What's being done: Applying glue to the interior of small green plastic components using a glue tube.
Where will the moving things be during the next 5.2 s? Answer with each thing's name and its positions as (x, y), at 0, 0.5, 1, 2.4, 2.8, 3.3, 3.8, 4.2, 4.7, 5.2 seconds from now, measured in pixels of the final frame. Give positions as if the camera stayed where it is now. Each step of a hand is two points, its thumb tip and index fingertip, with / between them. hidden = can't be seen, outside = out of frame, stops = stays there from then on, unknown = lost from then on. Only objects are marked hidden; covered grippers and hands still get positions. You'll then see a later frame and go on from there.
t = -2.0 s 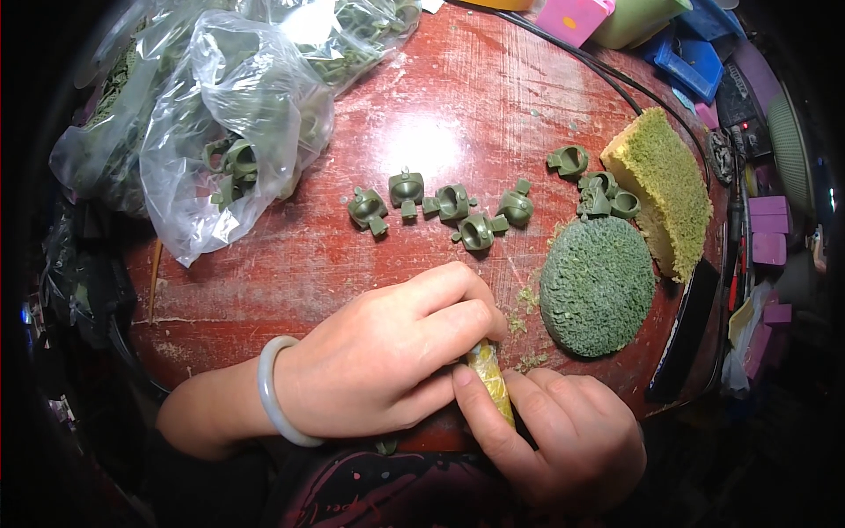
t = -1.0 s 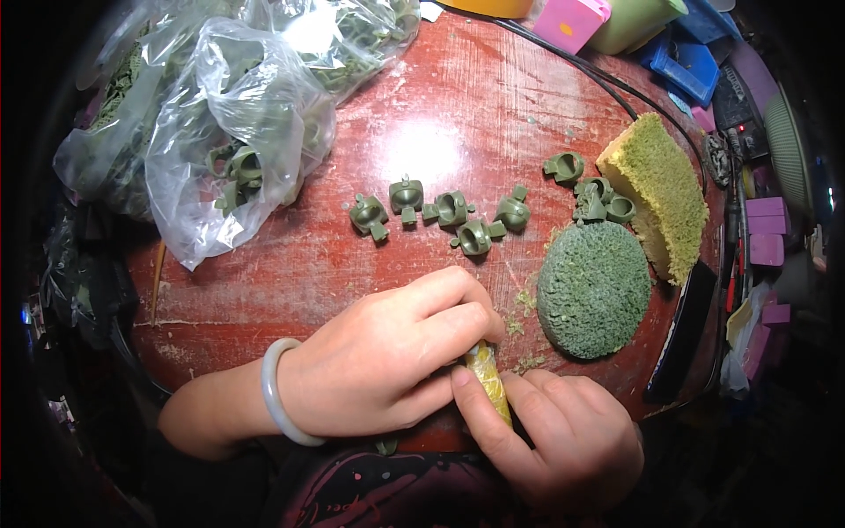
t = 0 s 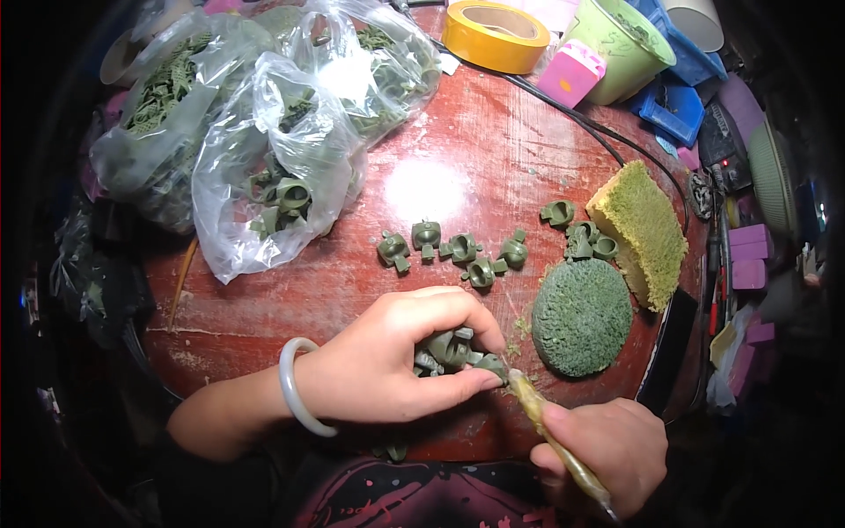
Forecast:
yellow glue tube: (557, 438) (560, 424) (536, 415) (523, 403) (528, 407) (518, 396) (512, 394) (506, 385) stops
bunch of green plastic components: (452, 352) (448, 345) (448, 347) (449, 349) (448, 349) (455, 363) (457, 367) (455, 370) (455, 376) (456, 377)
right hand: (536, 440)/(526, 375) (509, 439)/(544, 398) (503, 405)/(523, 361) (496, 420)/(512, 378) (496, 421)/(516, 377) (496, 419)/(506, 376) (501, 413)/(501, 376) (509, 411)/(495, 371) (505, 410)/(492, 375) (500, 415)/(488, 378)

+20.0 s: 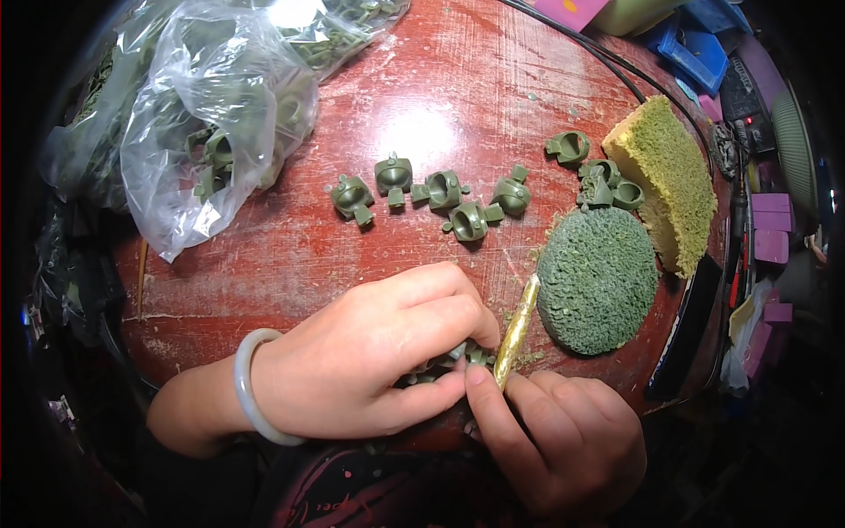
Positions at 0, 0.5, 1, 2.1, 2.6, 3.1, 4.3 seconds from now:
yellow glue tube: (507, 354) (509, 354) (510, 353) (510, 352) (510, 353) (507, 348) (505, 332)
bunch of green plastic components: (449, 362) (449, 362) (448, 361) (449, 362) (449, 364) (448, 362) (437, 349)

